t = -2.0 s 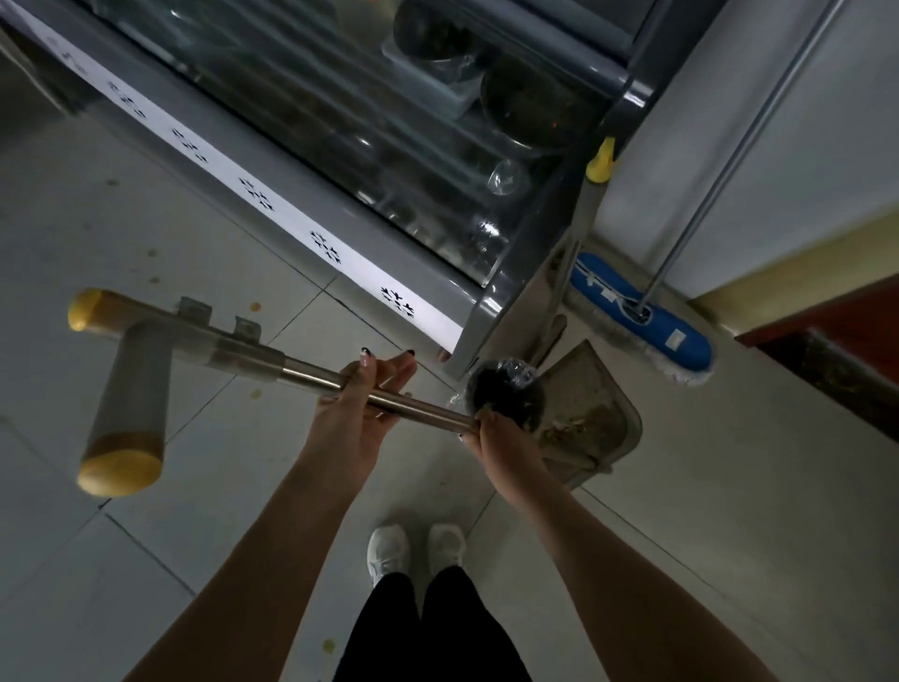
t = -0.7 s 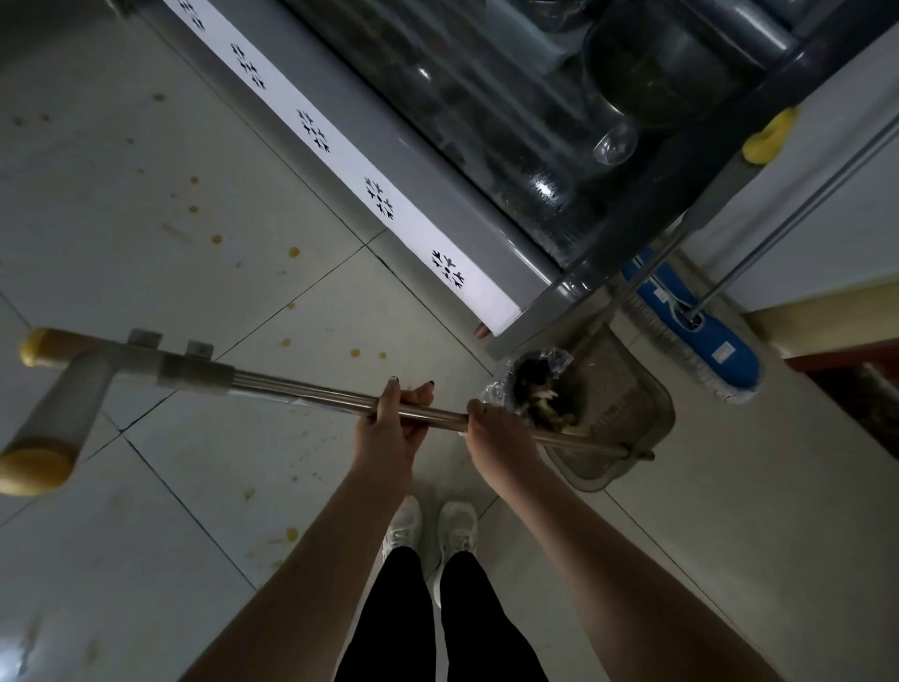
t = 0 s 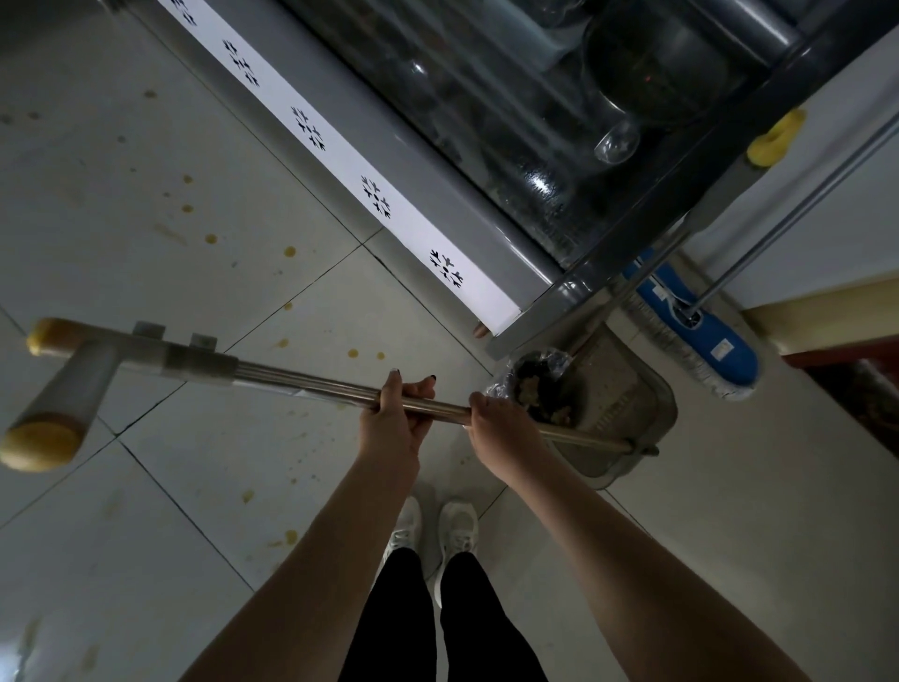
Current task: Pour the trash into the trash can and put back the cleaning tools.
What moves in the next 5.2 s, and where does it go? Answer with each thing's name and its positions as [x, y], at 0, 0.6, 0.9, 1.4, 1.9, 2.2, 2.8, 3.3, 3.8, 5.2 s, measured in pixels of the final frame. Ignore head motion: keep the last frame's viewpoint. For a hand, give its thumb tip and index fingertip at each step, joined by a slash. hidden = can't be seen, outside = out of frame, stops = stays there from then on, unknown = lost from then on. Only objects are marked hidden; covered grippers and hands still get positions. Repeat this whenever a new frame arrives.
long-handled gray dustpan: [618, 408] [618, 402] [612, 401] [620, 395] [609, 399] [613, 400] [613, 399] [623, 381] [618, 414] [742, 512]
left hand: [399, 372]/[416, 389] [395, 364]/[412, 381] [407, 354]/[426, 373] [393, 351]/[412, 372] [403, 360]/[420, 378] [411, 357]/[428, 377] [434, 336]/[451, 358] [483, 283]/[508, 315] [565, 279]/[598, 317] outside
right hand: [470, 413]/[471, 404] [473, 404]/[473, 396] [476, 400]/[476, 392] [474, 397]/[472, 387] [476, 405]/[474, 390] [478, 402]/[477, 391] [490, 391]/[490, 375] [520, 361]/[524, 344] [545, 373]/[556, 357] outside

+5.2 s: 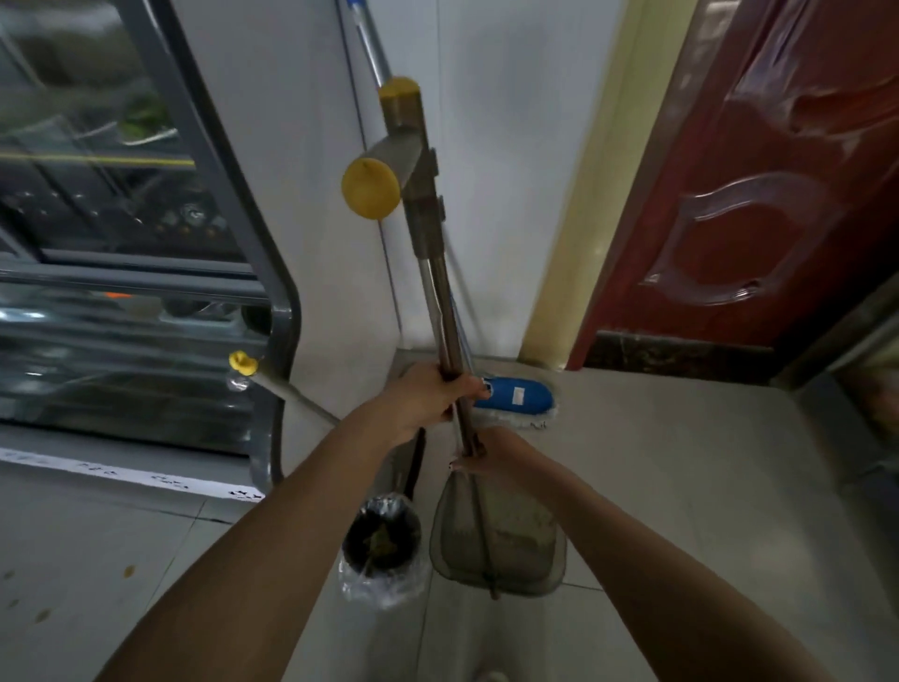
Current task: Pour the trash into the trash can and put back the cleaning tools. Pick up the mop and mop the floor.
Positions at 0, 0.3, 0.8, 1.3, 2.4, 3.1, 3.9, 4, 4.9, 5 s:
long-handled gray dustpan: [499, 532] [517, 491] [489, 407] [469, 388] [454, 413] [421, 377] stops
left hand: [485, 386]/[483, 390] [515, 363]/[506, 369] [486, 341]/[482, 332] [462, 360]/[463, 357] [434, 378]/[435, 373] [470, 339]/[473, 335] [526, 213]/[519, 213] [515, 203]/[508, 203] [429, 163]/[426, 176] [421, 165]/[417, 180]
right hand: [452, 464]/[461, 465] [469, 433]/[485, 432] [459, 375]/[461, 368] [459, 380]/[463, 381] [423, 398]/[427, 397] [478, 346]/[482, 336] [554, 213]/[547, 210] [543, 198]/[535, 195] [431, 132]/[426, 141] [421, 136]/[416, 143]

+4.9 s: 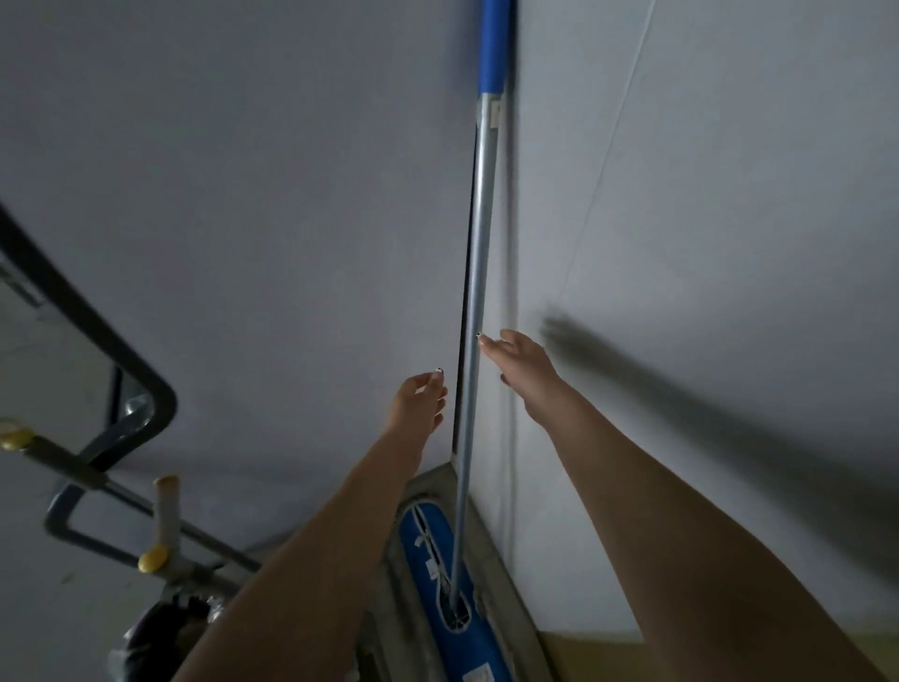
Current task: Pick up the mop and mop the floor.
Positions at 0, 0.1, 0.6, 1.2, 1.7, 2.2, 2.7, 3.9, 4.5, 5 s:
blue flat mop: [452, 602] [452, 602] [450, 544] [453, 572] outside outside hidden hidden hidden hidden
left hand: [440, 372]/[440, 378] [442, 361]/[442, 369] [459, 348]/[470, 362] [443, 372]/[461, 387] [450, 416]/[465, 420] [496, 499]/[517, 488] outside unknown
right hand: [478, 332]/[500, 330] [472, 323]/[496, 319] [461, 277]/[463, 304] [432, 301]/[424, 345] [434, 330]/[434, 397] [482, 365]/[481, 499] unknown

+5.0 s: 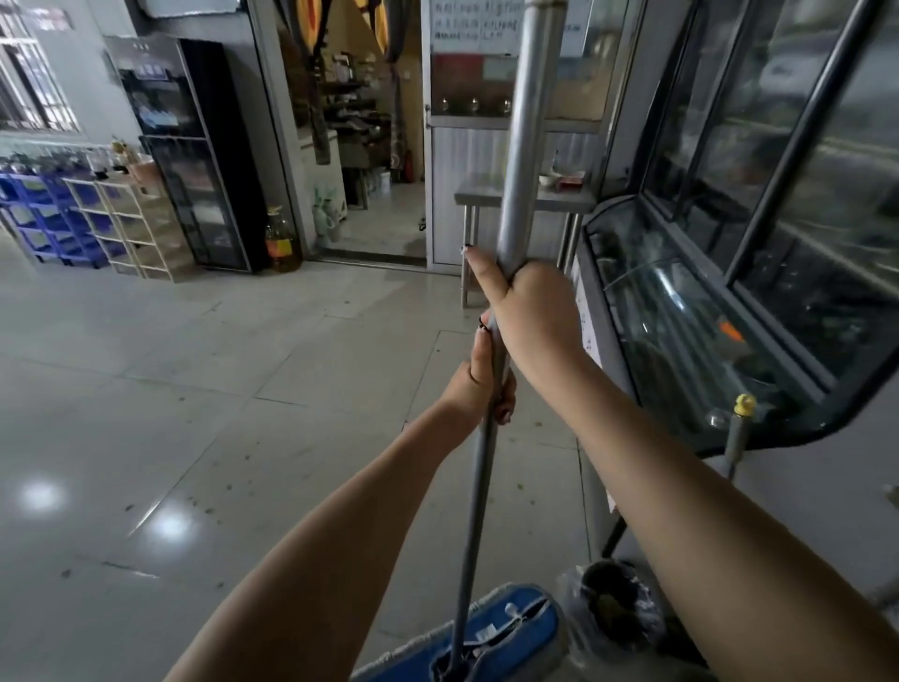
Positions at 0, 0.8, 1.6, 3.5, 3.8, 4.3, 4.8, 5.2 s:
blue flat mop: [461, 652] [434, 317] [444, 228] [466, 213] [468, 214] [474, 225] [477, 235] [471, 240]
left hand: [484, 325]/[517, 385] [462, 199]/[472, 231] [474, 157]/[479, 177] [504, 215]/[502, 220] [503, 220]/[502, 220] [505, 233]/[500, 231] [502, 259]/[496, 258] [486, 270]/[482, 270]
right hand: [467, 242]/[490, 303] [445, 163]/[464, 170] [467, 130]/[477, 140] [497, 191]/[500, 190] [496, 198]/[497, 198] [504, 225]/[501, 220] [498, 241]/[495, 245] [477, 257]/[473, 260]

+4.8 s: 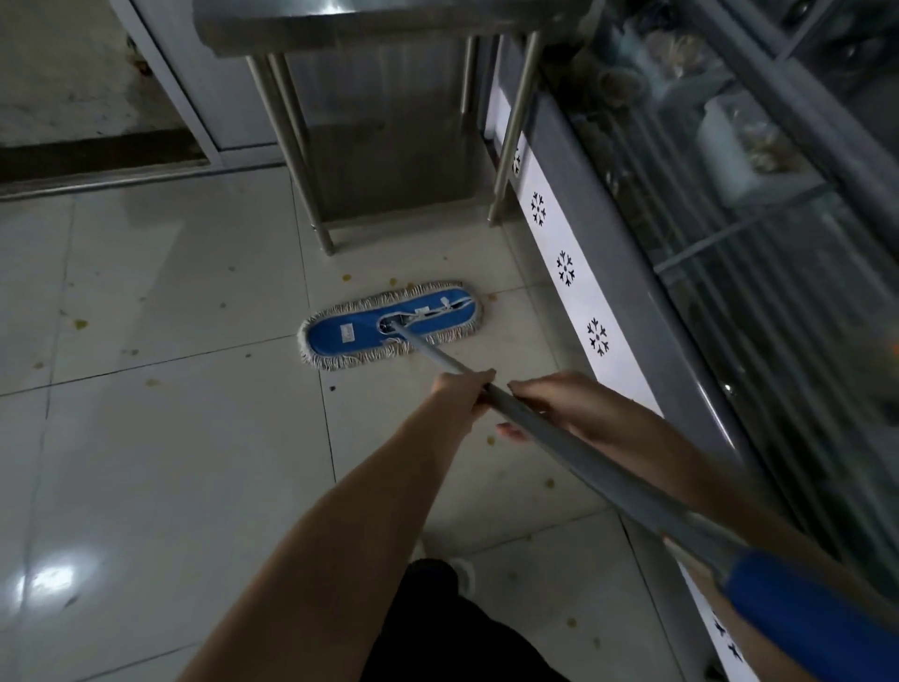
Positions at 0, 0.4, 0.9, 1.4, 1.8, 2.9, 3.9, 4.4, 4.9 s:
blue flat mop: [393, 323] [379, 342] [381, 376] [412, 427] [399, 390] [374, 247] [532, 486] [505, 438] [481, 355]
left hand: [496, 374]/[483, 385] [465, 434]/[457, 444] [470, 485]/[443, 479] [496, 536]/[487, 529] [461, 508]/[459, 514] [434, 343]/[433, 350] [592, 572]/[582, 577] [574, 544]/[552, 539] [531, 461]/[518, 456]
right hand: [505, 391]/[501, 410] [451, 469]/[443, 491] [439, 560]/[457, 589] [485, 586]/[496, 662] [452, 558]/[459, 630] [426, 362]/[422, 391] [599, 646]/outside [572, 612]/[594, 674] [520, 495]/[526, 533]

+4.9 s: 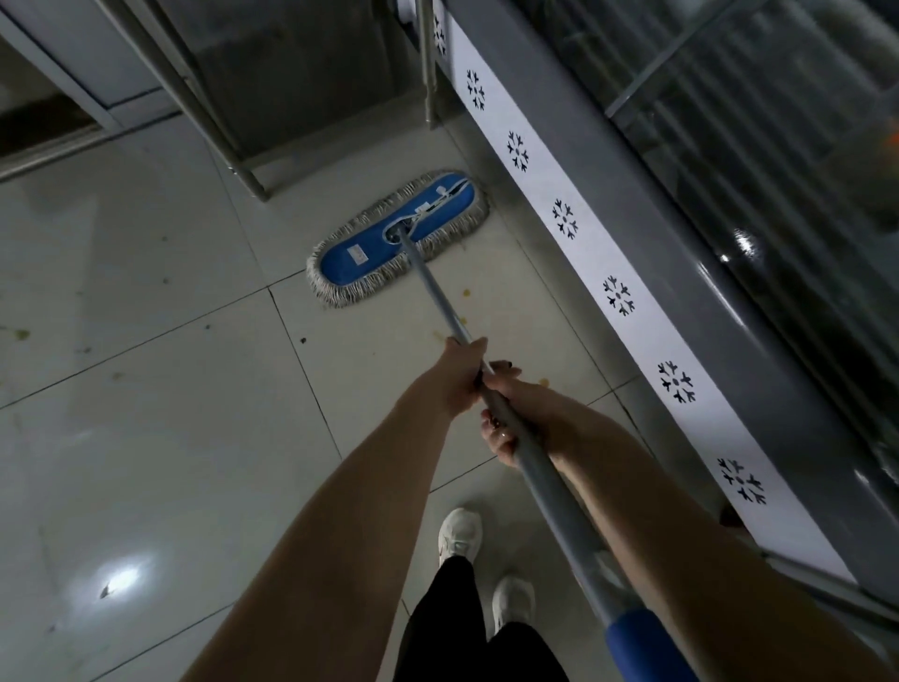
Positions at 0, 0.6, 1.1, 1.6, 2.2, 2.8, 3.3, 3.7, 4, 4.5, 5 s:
blue flat mop: [399, 232] [488, 342] [656, 643] outside outside [611, 524] outside outside outside outside outside
left hand: [487, 343]/[476, 344] [559, 435]/[544, 434] [697, 641]/[704, 675] outside outside [672, 580]/[641, 571] outside outside outside outside outside
right hand: [472, 376]/[481, 411] [634, 542]/[603, 538] outside outside outside [718, 675]/outside outside outside outside outside outside

